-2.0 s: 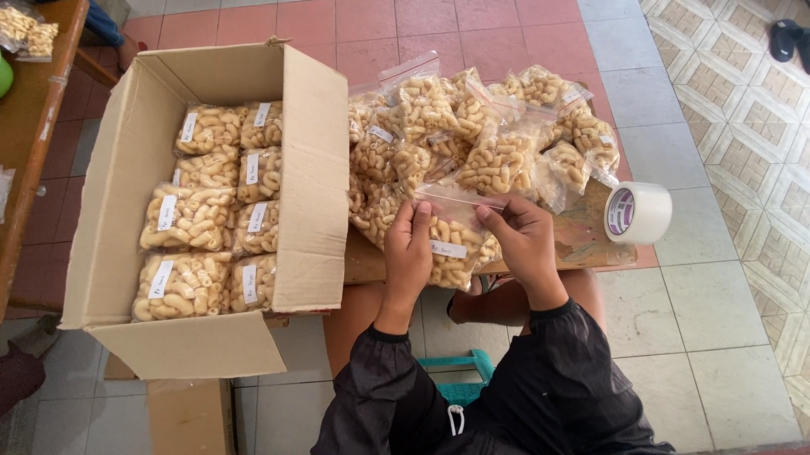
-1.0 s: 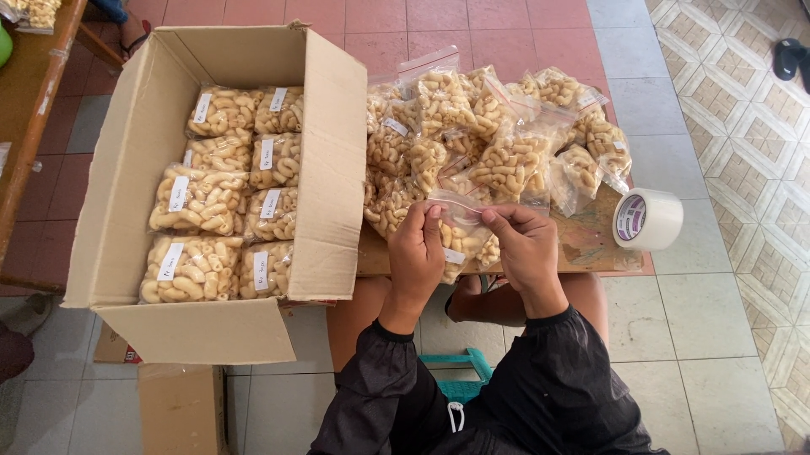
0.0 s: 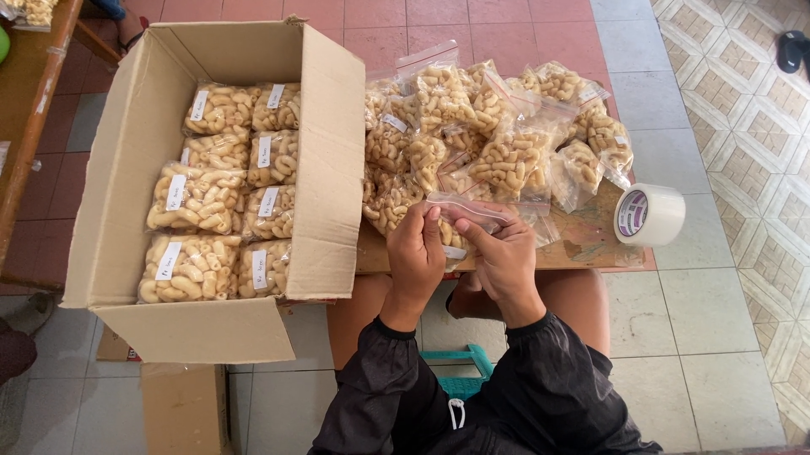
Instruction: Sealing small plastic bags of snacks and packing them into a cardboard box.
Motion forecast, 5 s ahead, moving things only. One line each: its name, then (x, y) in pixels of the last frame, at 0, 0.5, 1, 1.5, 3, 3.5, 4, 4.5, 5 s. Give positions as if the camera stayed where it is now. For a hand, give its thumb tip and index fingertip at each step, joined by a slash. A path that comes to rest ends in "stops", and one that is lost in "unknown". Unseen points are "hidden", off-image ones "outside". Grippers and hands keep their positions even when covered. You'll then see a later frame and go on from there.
labelled zip bag of macaroni snacks: (458, 236) (454, 236) (458, 237) (467, 236) (472, 207) (448, 164) (256, 111) (221, 134) (202, 144)
left hand: (432, 211)/(440, 212) (419, 208)/(427, 205) (423, 214)/(431, 203) (431, 215)/(425, 178) (444, 234)/(400, 178) (383, 261)/(361, 200) (221, 220)/(164, 176) (245, 219)/(196, 202) (263, 243)/(182, 187)
right hand: (453, 222)/(464, 200) (492, 209)/(488, 207) (484, 211)/(489, 194) (425, 273)/(430, 235) (468, 241)/(503, 169) (437, 203)/(451, 156) (249, 149)/(238, 103) (207, 130)/(203, 111) (155, 178)/(159, 129)

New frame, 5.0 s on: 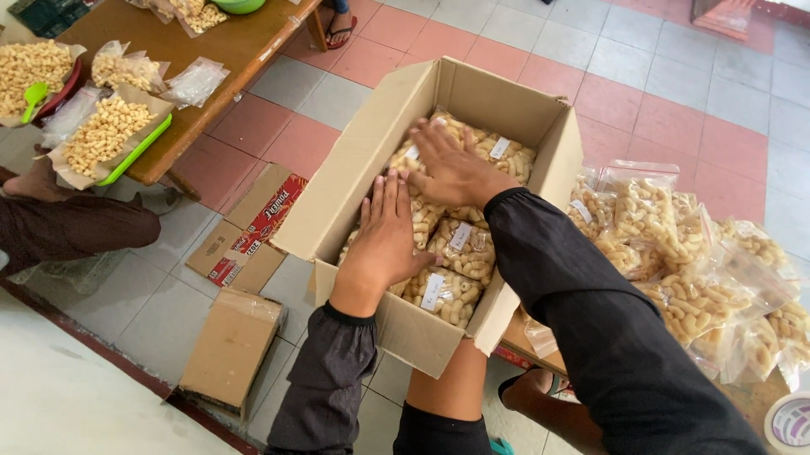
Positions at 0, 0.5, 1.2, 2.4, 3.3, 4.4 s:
labelled zip bag of macaroni snacks: (643, 207) (643, 207) (643, 207) (643, 207) (711, 204) (644, 366)
left hand: (439, 262)/(402, 184) (440, 272)/(415, 181) (459, 253)/(427, 174) (714, 323)/(713, 313) (713, 232)/(714, 197) (614, 365)/(601, 330)
right hand: (398, 172)/(410, 132) (399, 174)/(417, 131) (714, 304)/(706, 276) (761, 436)/(758, 422) (773, 454)/(767, 439) (704, 399)/(733, 387)

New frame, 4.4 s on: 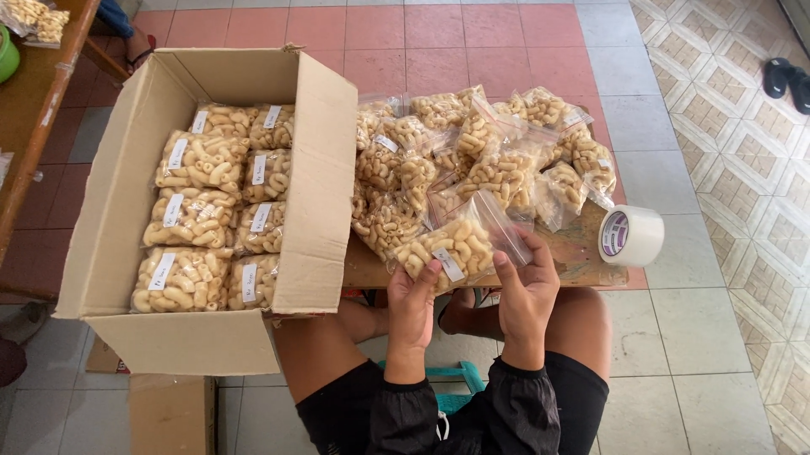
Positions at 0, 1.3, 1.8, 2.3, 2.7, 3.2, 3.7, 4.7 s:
labelled zip bag of macaroni snacks: (456, 249) (453, 253) (566, 253) (483, 264) (474, 268) (473, 276) (474, 268) (439, 261)
left hand: (435, 260)/(421, 237) (441, 271)/(425, 253) (420, 263)/(422, 254) (469, 276)/(451, 246) (460, 279)/(450, 250) (458, 274)/(463, 250) (458, 276)/(455, 279) (445, 269)/(447, 264)
right hand: (499, 252)/(519, 231) (464, 254)/(472, 238) (567, 246)/(601, 231) (468, 283)/(488, 245) (502, 257)/(494, 250) (465, 275)/(468, 272) (466, 263)/(492, 234) (448, 265)/(442, 263)

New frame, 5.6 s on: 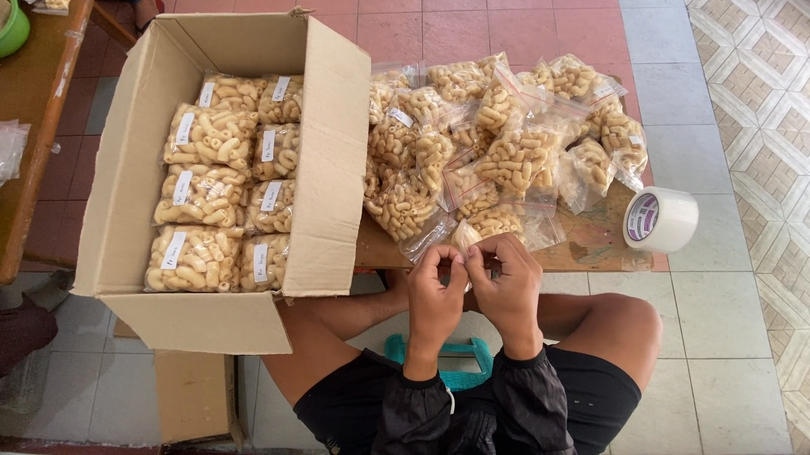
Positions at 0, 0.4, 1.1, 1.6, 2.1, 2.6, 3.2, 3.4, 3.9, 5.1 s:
labelled zip bag of macaroni snacks: (466, 246) (465, 247) (455, 256) (456, 252) (465, 253) (472, 265) (548, 243) (590, 233) (571, 192) (583, 209)
clear zip bag of macaroni snacks: (520, 153) (520, 153) (520, 153) (520, 153) (520, 153) (520, 153) (520, 153) (520, 153) (526, 148) (471, 274)
left hand: (456, 257)/(463, 260) (457, 258)/(461, 262) (459, 263)/(462, 269) (462, 265)/(462, 273) (439, 268)/(436, 275) (450, 261)/(447, 268) (542, 221)/(526, 227) (582, 198)/(562, 199) (531, 117)/(545, 84) (476, 269)/(478, 272)
right hand: (478, 248)/(476, 256) (475, 249)/(474, 257) (472, 265)/(472, 269) (482, 257)/(482, 260) (498, 253)/(498, 253) (494, 277)/(491, 251) (487, 282)/(532, 221) (549, 245)/(608, 212) (544, 226)/(600, 188) (476, 289)/(490, 279)

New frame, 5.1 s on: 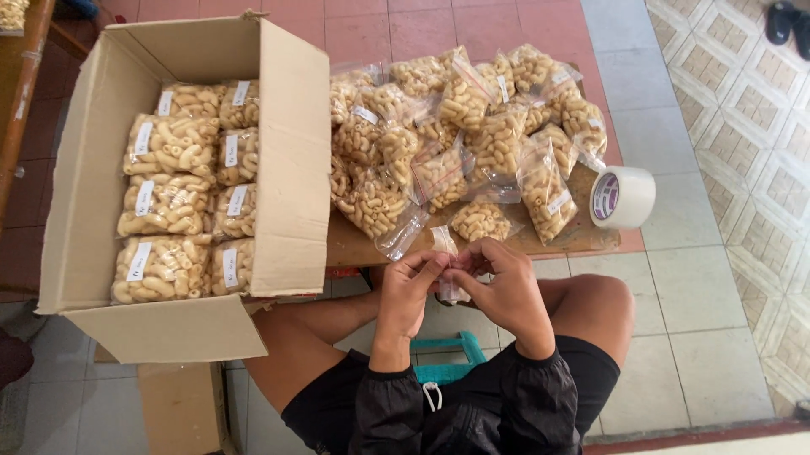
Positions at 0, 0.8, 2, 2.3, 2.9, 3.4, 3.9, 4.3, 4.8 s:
labelled zip bag of macaroni snacks: (545, 192) (545, 192) (545, 192) (545, 192) (545, 192) (544, 175) (584, 181) (550, 194) (552, 204)
clear zip bag of macaroni snacks: (447, 263) (428, 250) (446, 257) (455, 266) (464, 272) (440, 272) (445, 259) (476, 243) (480, 245)
left hand: (447, 255)/(450, 258) (438, 254)/(435, 255) (427, 259)/(419, 257) (490, 304)/(435, 218) (485, 288)/(461, 239) (427, 275)/(426, 233) (461, 265)/(437, 214) (496, 262)/(465, 209) (502, 258)/(463, 210)
right hand: (448, 274)/(460, 263) (440, 259)/(444, 263) (470, 244)/(467, 240) (476, 249)/(475, 242) (495, 234)/(493, 229) (520, 217)/(569, 164) (548, 210)/(602, 150) (559, 217)/(555, 152) (557, 189)/(532, 203)

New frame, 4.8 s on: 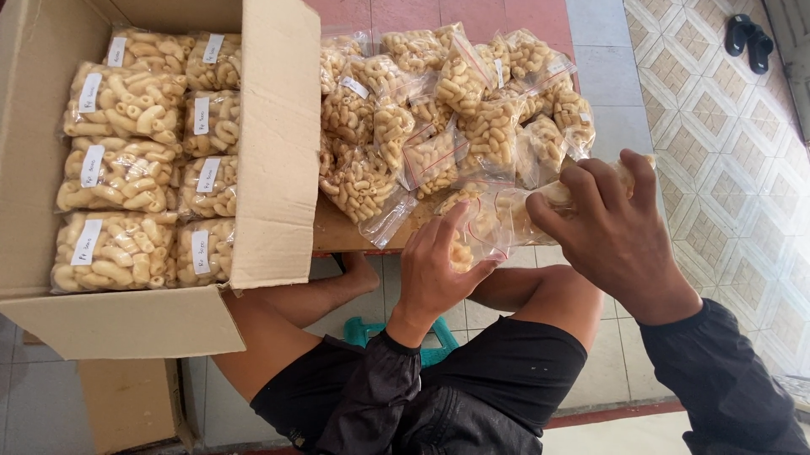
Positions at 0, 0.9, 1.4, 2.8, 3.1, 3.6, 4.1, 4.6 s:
labelled zip bag of macaroni snacks: (563, 205) (562, 201) (562, 204) (580, 190) (557, 172) (548, 161) stops
clear zip bag of macaroni snacks: (472, 238) (473, 236) (473, 240) (435, 246) (415, 246) (416, 245) (465, 242) (459, 248)
left hand: (503, 255)/(466, 204) (501, 267)/(470, 210) (503, 266)/(470, 209) (412, 246)/(425, 203) (388, 247)/(420, 212) (381, 242)/(425, 218) (447, 249)/(462, 219) (464, 230)/(464, 218)
right hand: (569, 190)/(542, 202) (559, 199)/(530, 208) (556, 204)/(526, 208) (557, 194)/(597, 172) (530, 176)/(589, 161) (537, 203)/(594, 175) (472, 222)/(487, 221) (471, 213)/(496, 191)

